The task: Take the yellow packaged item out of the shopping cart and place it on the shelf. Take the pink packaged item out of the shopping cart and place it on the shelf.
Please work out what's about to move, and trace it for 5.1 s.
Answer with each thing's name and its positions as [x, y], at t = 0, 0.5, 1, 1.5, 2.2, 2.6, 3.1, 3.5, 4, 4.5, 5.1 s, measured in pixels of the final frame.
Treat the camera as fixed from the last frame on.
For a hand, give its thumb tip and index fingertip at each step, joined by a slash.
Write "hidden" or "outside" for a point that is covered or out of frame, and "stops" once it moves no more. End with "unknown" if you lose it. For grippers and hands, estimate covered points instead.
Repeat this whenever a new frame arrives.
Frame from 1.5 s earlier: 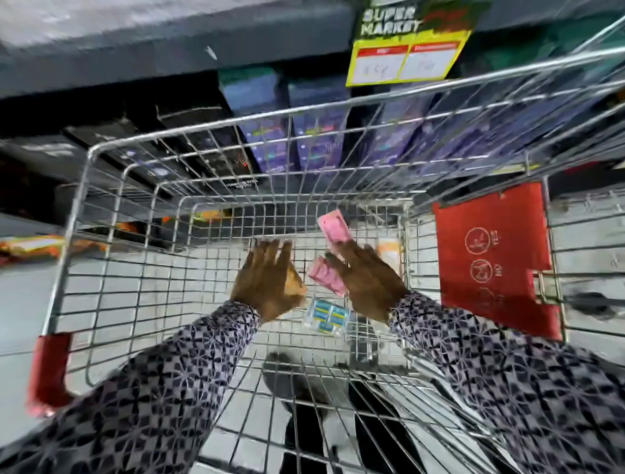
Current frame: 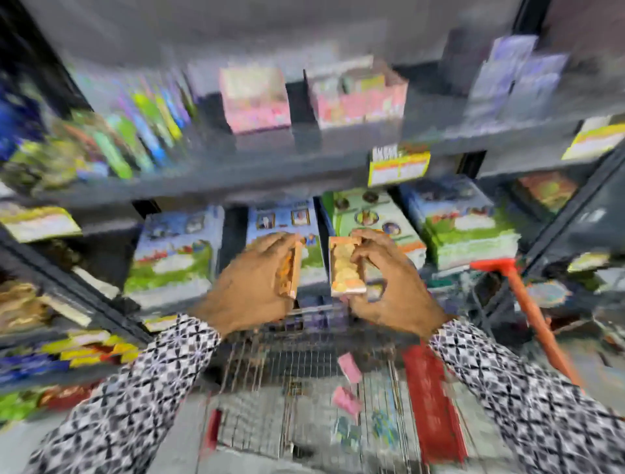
yellow packet: [290, 269] [248, 97] hidden hidden [242, 102] [242, 102] [242, 102] [242, 102] [242, 102] [242, 102] hidden
yellow packet: [346, 266] [277, 96] hidden hidden [270, 100] [270, 100] [270, 100] [270, 100] [270, 100] [270, 100] hidden
pink packet: [346, 401] [346, 401] [346, 401] [346, 401] [346, 401] [346, 401] [331, 386] [319, 351] [298, 284] [250, 136] [233, 92]
pink packet: [350, 368] [350, 368] [350, 368] [350, 368] [350, 368] [350, 368] [347, 365] [340, 332] [327, 270] [298, 133] [262, 87]
left hand: [286, 292]/[291, 226] [250, 113]/[243, 118] [241, 117]/[253, 95] [245, 109]/[247, 90] [309, 320]/[301, 285] [334, 399]/[328, 379] [331, 401]/[321, 373] [325, 391]/[326, 365] [315, 355]/[307, 327] [255, 159]/[242, 84] [234, 110]/[234, 61]
right hand: [345, 289]/[350, 252] [271, 114]/[280, 92] [288, 106]/[268, 103] [267, 104]/[269, 98] [346, 317]/[344, 279] [377, 407]/[369, 381] [363, 381]/[350, 359] [351, 374]/[339, 355] [353, 369]/[340, 333] [307, 170]/[290, 91] [280, 100]/[262, 84]

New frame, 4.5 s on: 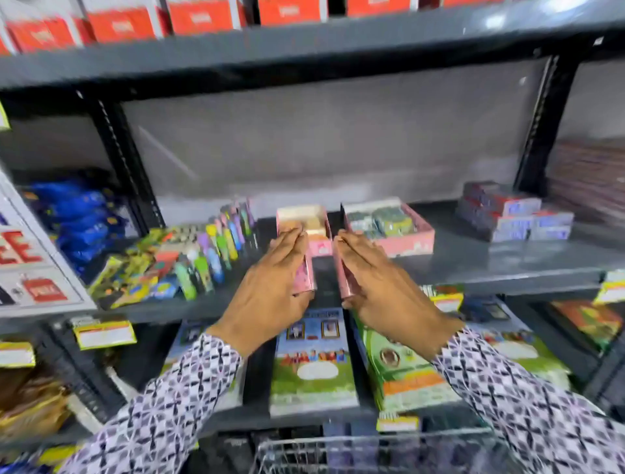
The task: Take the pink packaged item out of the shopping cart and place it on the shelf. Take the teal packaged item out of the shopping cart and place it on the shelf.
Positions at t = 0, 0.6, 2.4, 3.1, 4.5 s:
pink packet: [304, 274] [287, 227] hidden hidden [288, 220]
pink packet: [344, 272] [312, 226] hidden hidden [313, 216]
teal packet: hidden hidden outside outside [403, 220]
left hand: [306, 293]/[301, 233] [286, 241]/[290, 204] outside outside [379, 210]/[361, 213]
right hand: [350, 303]/[339, 240] [325, 235]/[311, 222] outside outside [422, 236]/[404, 227]

